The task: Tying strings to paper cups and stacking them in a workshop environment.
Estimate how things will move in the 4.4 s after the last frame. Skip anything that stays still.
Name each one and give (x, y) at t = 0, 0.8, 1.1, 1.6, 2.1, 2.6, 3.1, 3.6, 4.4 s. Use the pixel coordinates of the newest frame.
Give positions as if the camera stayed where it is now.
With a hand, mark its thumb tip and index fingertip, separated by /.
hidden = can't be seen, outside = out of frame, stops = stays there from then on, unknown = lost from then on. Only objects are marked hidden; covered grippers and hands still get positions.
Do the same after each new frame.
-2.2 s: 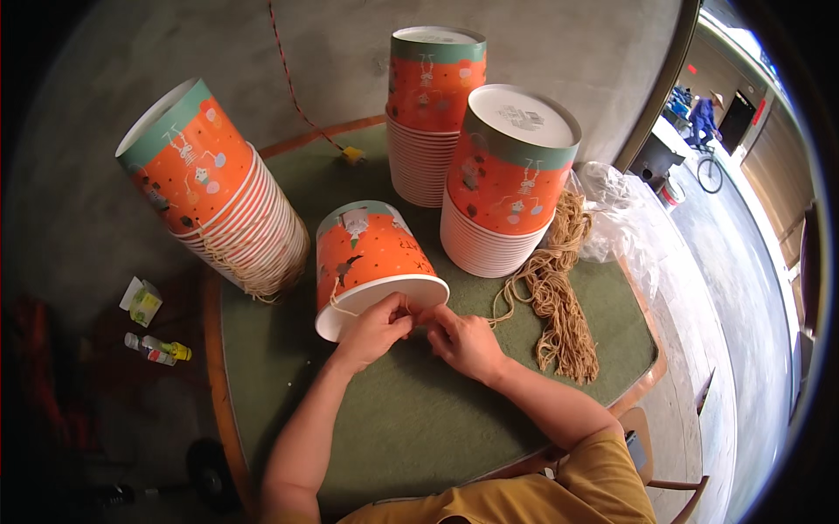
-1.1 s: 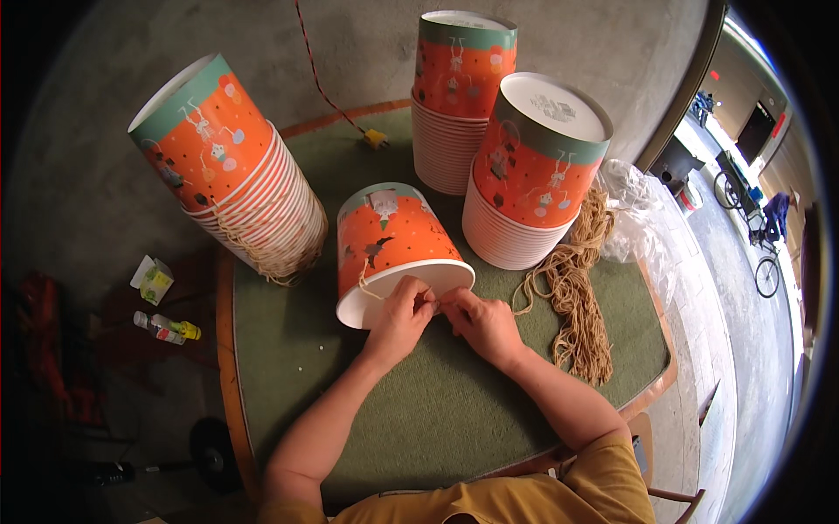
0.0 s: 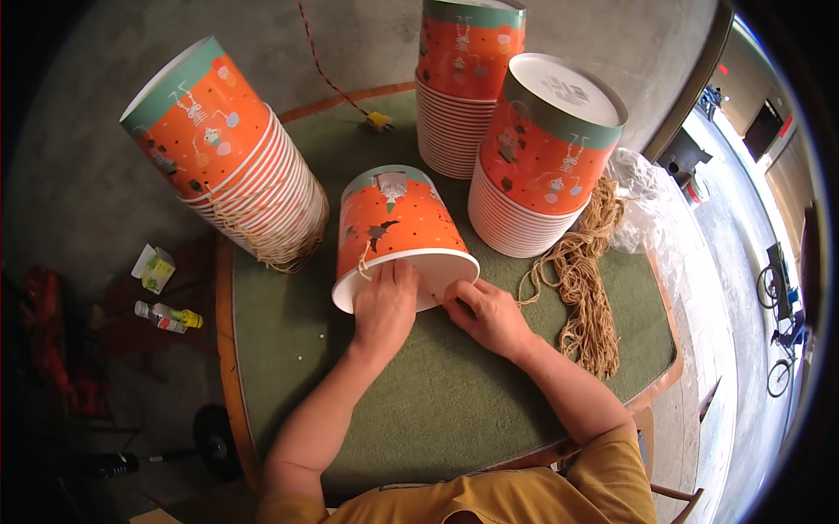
orange paper cup with green band: (401, 238) (400, 248) (393, 251) (387, 258) (390, 256) stops
piece of tan string: (367, 275) (373, 290) (368, 295) (381, 298) (378, 297) (385, 292) (379, 294) (375, 291) (389, 295)
left hand: (414, 277)/(403, 273) (431, 288)/(435, 287) (423, 280)/(429, 286) (432, 295)/(427, 297) (432, 290)/(431, 286) (436, 305)/(433, 294) (430, 307)/(426, 300) (422, 315)/(421, 310) (422, 305)/(423, 295)
right hand: (453, 307)/(454, 298) (457, 313)/(457, 304) (457, 315)/(458, 307) (457, 312)/(454, 302) (453, 315)/(454, 303) (450, 311)/(451, 300) (447, 313)/(443, 287) (437, 325)/(435, 299) (438, 319)/(441, 307)

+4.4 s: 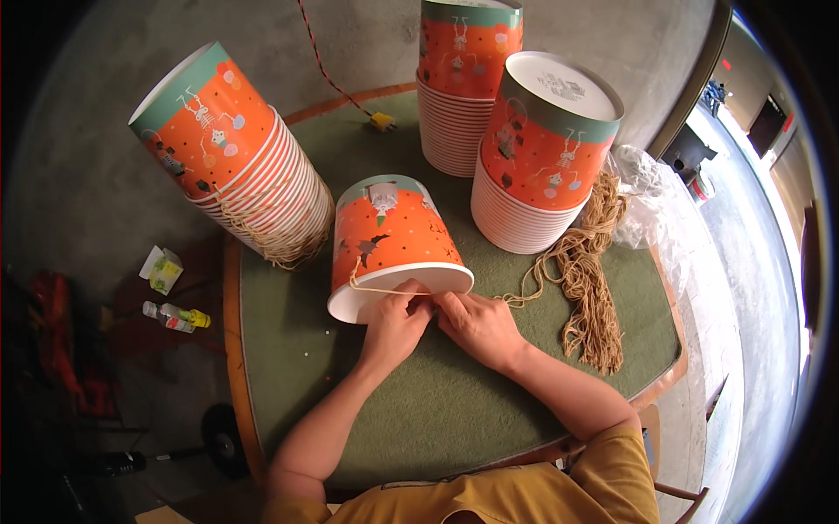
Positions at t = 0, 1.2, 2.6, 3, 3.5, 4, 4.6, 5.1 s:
piece of tan string: (395, 292) (421, 276) (412, 282) (418, 277) (417, 278) (412, 281) (400, 289) (393, 291)
left hand: (427, 301)/(428, 292) (425, 310)/(433, 294) (422, 306)/(419, 302) (416, 312)/(416, 301) (424, 314)/(420, 304) (419, 312)/(415, 303) (416, 307)/(413, 300) (414, 304)/(409, 293)

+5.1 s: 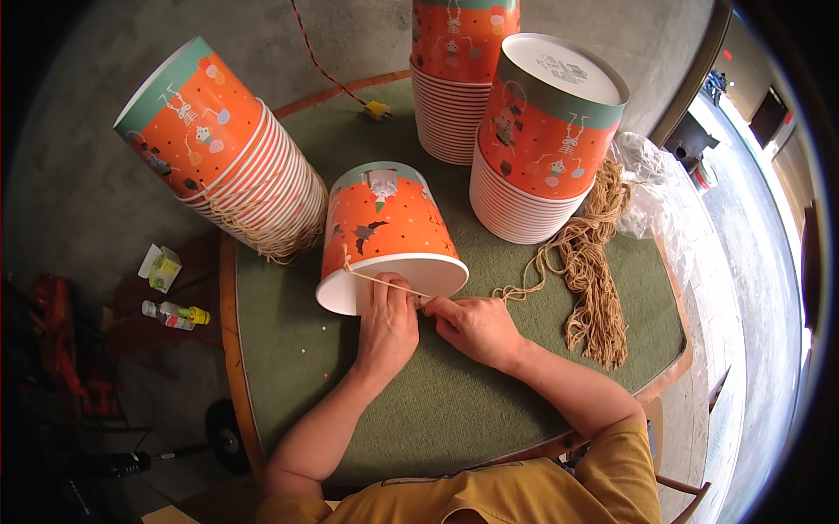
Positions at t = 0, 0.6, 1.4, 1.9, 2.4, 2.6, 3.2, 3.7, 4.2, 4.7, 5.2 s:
orange paper cup with green band: (388, 237) (392, 236) (388, 231) (384, 229) (383, 225) (382, 226) (382, 226) (376, 230) (376, 239) (371, 220) (383, 236)
piece of tan string: (389, 284) (389, 284) (387, 273) (392, 269) (387, 253) (386, 257) (387, 262) (382, 308) (390, 318) (380, 339) (396, 366)
left hand: (412, 297)/(406, 286) (413, 303)/(406, 284) (413, 291)/(401, 268) (409, 281)/(400, 258) (407, 275)/(401, 255) (407, 274)/(399, 254) (405, 278)/(400, 256) (415, 273)/(411, 246) (460, 325)/(427, 254) (454, 342)/(430, 270) (421, 360)/(423, 331)
right hand: (443, 320)/(437, 311) (438, 325)/(437, 313) (433, 313)/(432, 305) (431, 302)/(427, 294) (430, 297)/(426, 287) (429, 296)/(424, 287) (428, 301)/(424, 289) (434, 373)/(414, 373) (462, 212)/(422, 225) (446, 228)/(427, 197) (441, 277)/(443, 172)

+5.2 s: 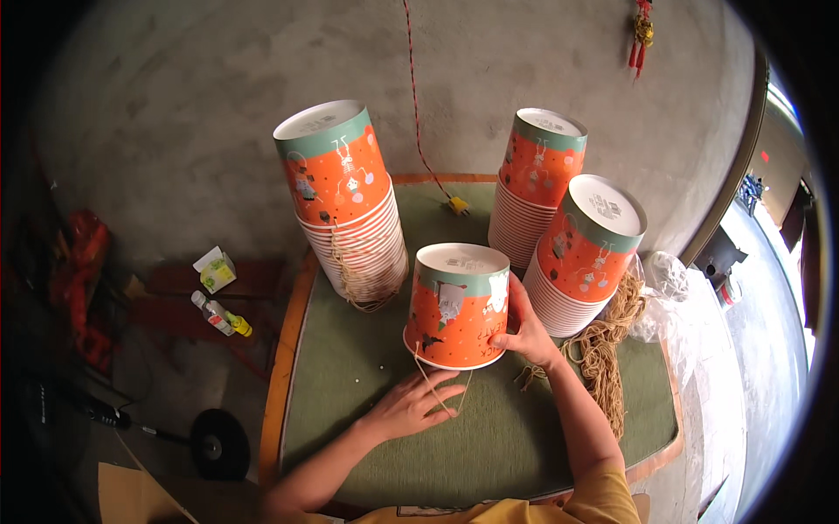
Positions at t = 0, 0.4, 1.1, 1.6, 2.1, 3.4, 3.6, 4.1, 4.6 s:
orange paper cup with green band: (458, 305) (458, 306) (446, 306) (446, 306) (446, 306) (446, 306) (446, 306) (445, 329) (453, 348)
orange paper cup with green band: (332, 162) (332, 162) (332, 162) (332, 162) (330, 148) (559, 199) (567, 220) (498, 255) (465, 270)
piece of tan string: (443, 403) (446, 373) stops
left hand: (454, 413)/(462, 389) (409, 373)/(400, 361) (325, 291)/(314, 272) (333, 239)/(305, 216) (322, 224)/(293, 198) (447, 304)/(457, 247) (457, 303)/(472, 258) (412, 329)/(401, 277) (425, 339)/(410, 287)
right hand: (492, 345)/(506, 269) (486, 351)/(506, 273) (499, 309)/(514, 261) (365, 186)/(419, 120) (343, 170)/(380, 118) (593, 298)/(629, 221) (580, 317)/(640, 238) (508, 321)/(554, 255) (485, 328)/(519, 260)

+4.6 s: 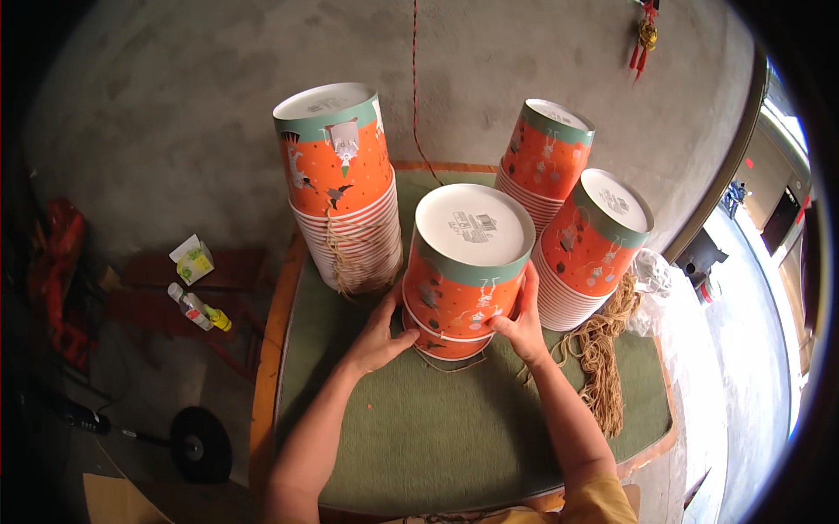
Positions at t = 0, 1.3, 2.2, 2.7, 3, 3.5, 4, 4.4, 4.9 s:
orange paper cup with green band: (467, 262) (455, 278) (453, 286) stops
orange paper cup with green band: (334, 149) (334, 149) (334, 149) (334, 149) (334, 149) (334, 149) (329, 144) (341, 82) (571, 161)
left hand: (421, 334)/(405, 279) (400, 318)/(397, 291) (405, 325)/(401, 297) (406, 325)/(401, 297) (402, 323)/(398, 300) (357, 294)/(330, 259) (361, 295)/(333, 258) (362, 296)/(335, 261) (358, 286)/(341, 256)
right hand: (491, 323)/(520, 252) (476, 337)/(501, 269) (477, 341)/(497, 273) (476, 339)/(497, 274) (489, 330)/(514, 267) (372, 175)/(424, 106) (335, 150)/(376, 92) (367, 100)/(429, 42) (627, 219)/(633, 176)

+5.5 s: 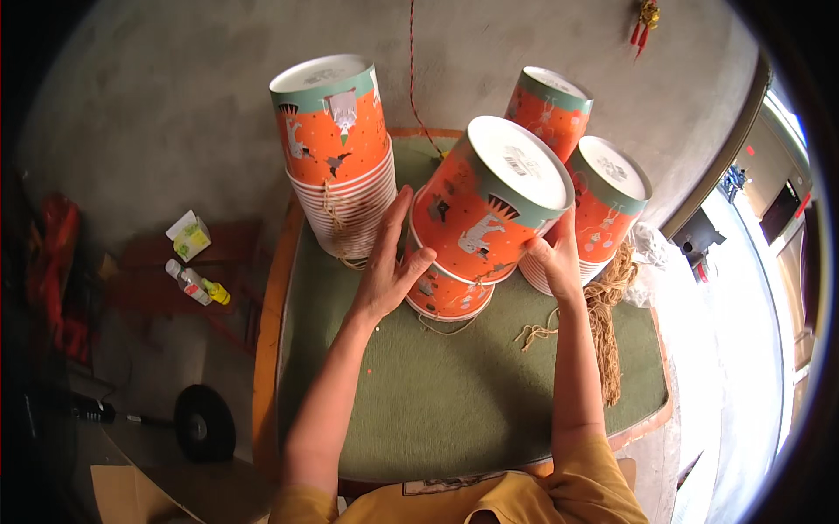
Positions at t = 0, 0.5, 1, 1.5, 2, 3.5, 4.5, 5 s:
orange paper cup with green band: (489, 200) (459, 219) (457, 233) (453, 241) (450, 246) (444, 303) stops
orange paper cup with green band: (330, 121) (330, 121) (330, 121) (330, 121) (330, 121) (504, 44) (451, 218) (455, 232)
right hand: (527, 242)/(556, 172) (481, 265)/(519, 183) unknown

